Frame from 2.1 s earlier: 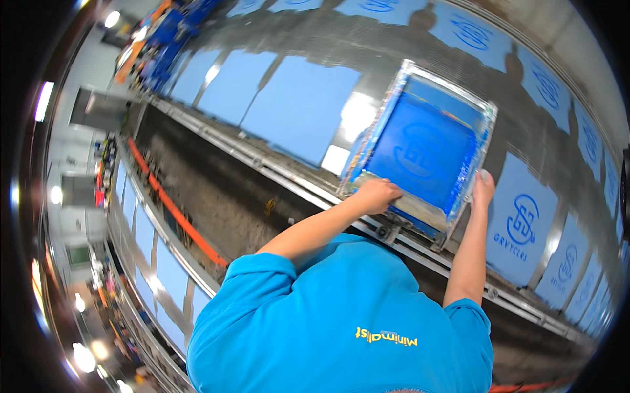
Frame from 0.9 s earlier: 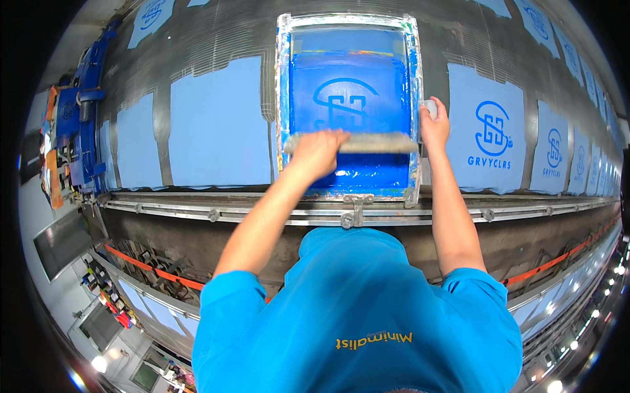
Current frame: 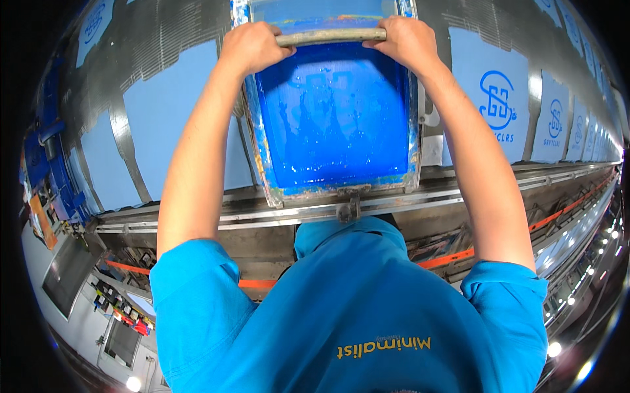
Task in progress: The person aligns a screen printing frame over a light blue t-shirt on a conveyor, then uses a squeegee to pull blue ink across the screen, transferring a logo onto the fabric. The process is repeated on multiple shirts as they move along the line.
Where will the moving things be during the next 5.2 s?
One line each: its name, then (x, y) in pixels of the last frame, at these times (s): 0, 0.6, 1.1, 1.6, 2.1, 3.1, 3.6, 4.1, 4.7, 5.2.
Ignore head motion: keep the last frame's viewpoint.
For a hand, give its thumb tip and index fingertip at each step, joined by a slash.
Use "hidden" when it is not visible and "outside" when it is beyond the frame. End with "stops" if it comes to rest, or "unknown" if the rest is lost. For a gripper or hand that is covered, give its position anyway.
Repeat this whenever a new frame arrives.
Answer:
metal screen printing frame with blue ink: (333, 96) (333, 96) (333, 96) (333, 96) (333, 96) (175, 122) (194, 113) (186, 121) stops
wooden-handled squeegee: (331, 37) (344, 170) (331, 32) (335, 84) (345, 168) (199, 182) (195, 171) (181, 76) (184, 117) (193, 165)
left hand: (292, 52)/(277, 42) (301, 187)/(300, 164) (294, 48)/(274, 43) (299, 99)/(284, 85) (309, 184)/(302, 161) (197, 191)/(192, 181) (176, 182)/(182, 166) (159, 96)/(159, 85) (167, 135)/(161, 124) (175, 180)/(168, 172)
right hand: (369, 45)/(380, 35) (384, 169)/(385, 158) (365, 41)/(383, 32) (376, 88)/(385, 77) (393, 142)/(406, 124) (275, 76)/(287, 65) (260, 83)/(276, 69) (235, 82)/(259, 61) (209, 110)/(215, 102) (220, 161)/(226, 155)

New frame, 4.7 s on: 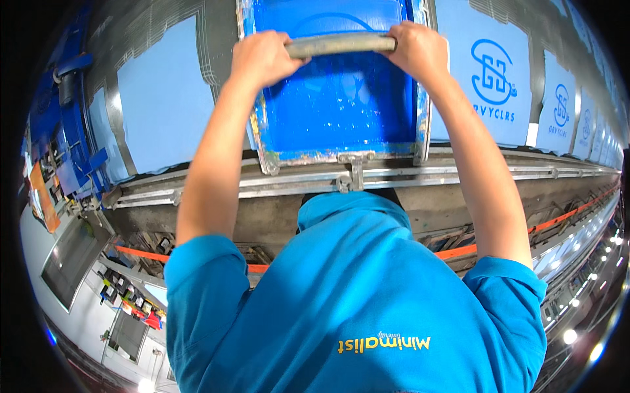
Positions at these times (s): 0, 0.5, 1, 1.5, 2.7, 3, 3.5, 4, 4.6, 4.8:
metal screen printing frame with blue ink: (337, 57) (337, 57) (337, 57) (337, 57) (193, 73) (162, 92) (163, 94) (154, 102) stops
wooden-handled squeegee: (341, 44) (347, 102) outside (341, 93) (217, 150) (185, 159) (174, 147) (162, 51) (164, 95) (173, 127)
left hand: (303, 61)/(287, 48) (309, 119)/(289, 109) (297, 10)/(276, 7) (303, 108)/(290, 90) (208, 167)/(213, 146) (180, 175)/(182, 155) (165, 156)/(171, 141) (145, 69)/(149, 57) (147, 104)/(143, 96) (156, 143)/(153, 130)
right hand: (382, 47)/(394, 41) (387, 105)/(400, 98) (369, 6)/outside (384, 91)/(393, 86) (302, 24)/(314, 16) (249, 41)/(261, 31) (231, 53)/(248, 37) (227, 55)/(253, 45) (185, 85)/(191, 73) (202, 119)/(201, 113)

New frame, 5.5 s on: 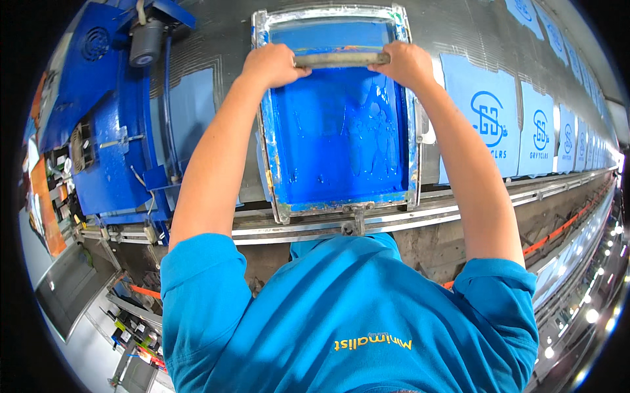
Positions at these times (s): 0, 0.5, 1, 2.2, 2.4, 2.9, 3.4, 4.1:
wooden-handled squeegee: (340, 60) (338, 98) (345, 183) (348, 170) (343, 167) (346, 143) (345, 59) (348, 59)
left hand: (311, 75)/(287, 69) (307, 108)/(290, 99) (311, 195)/(304, 177) (337, 182)/(306, 171) (339, 178)/(307, 163) (339, 150)/(310, 130) (322, 71)/(307, 60) (321, 69)/(328, 53)
right hand: (367, 71)/(388, 62) (370, 103)/(384, 92) (379, 185)/(385, 176) (375, 171)/(381, 156) (373, 166)/(379, 152) (412, 89)/(421, 92) (422, 90)/(424, 99) (423, 88)/(424, 99)

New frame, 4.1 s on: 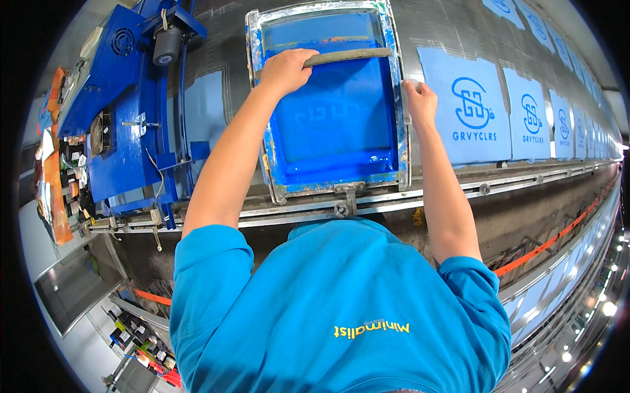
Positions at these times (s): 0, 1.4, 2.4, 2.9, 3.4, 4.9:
metal screen printing frame with blue ink: (328, 100) (347, 73) (192, 222) (231, 308) (239, 327) (218, 314)
wooden-handled squeegee: (333, 58) (297, 110) (133, 283) (225, 357) (237, 372) (211, 361)
blue rolling dryer machine: (122, 123) (122, 123) (122, 123) (122, 123) (114, 137) (181, 132)
left hand: (310, 68)/(316, 54) (289, 124)/(275, 124) (118, 296)/(126, 279) (219, 369)/(220, 356) (230, 385)/(231, 370) (201, 373)/(203, 357)
right hand: (405, 81)/(409, 92) (439, 71)/(433, 75) (292, 258)/(286, 258) (214, 245)/(212, 228) (197, 153)/(195, 150) (351, 18)/outside

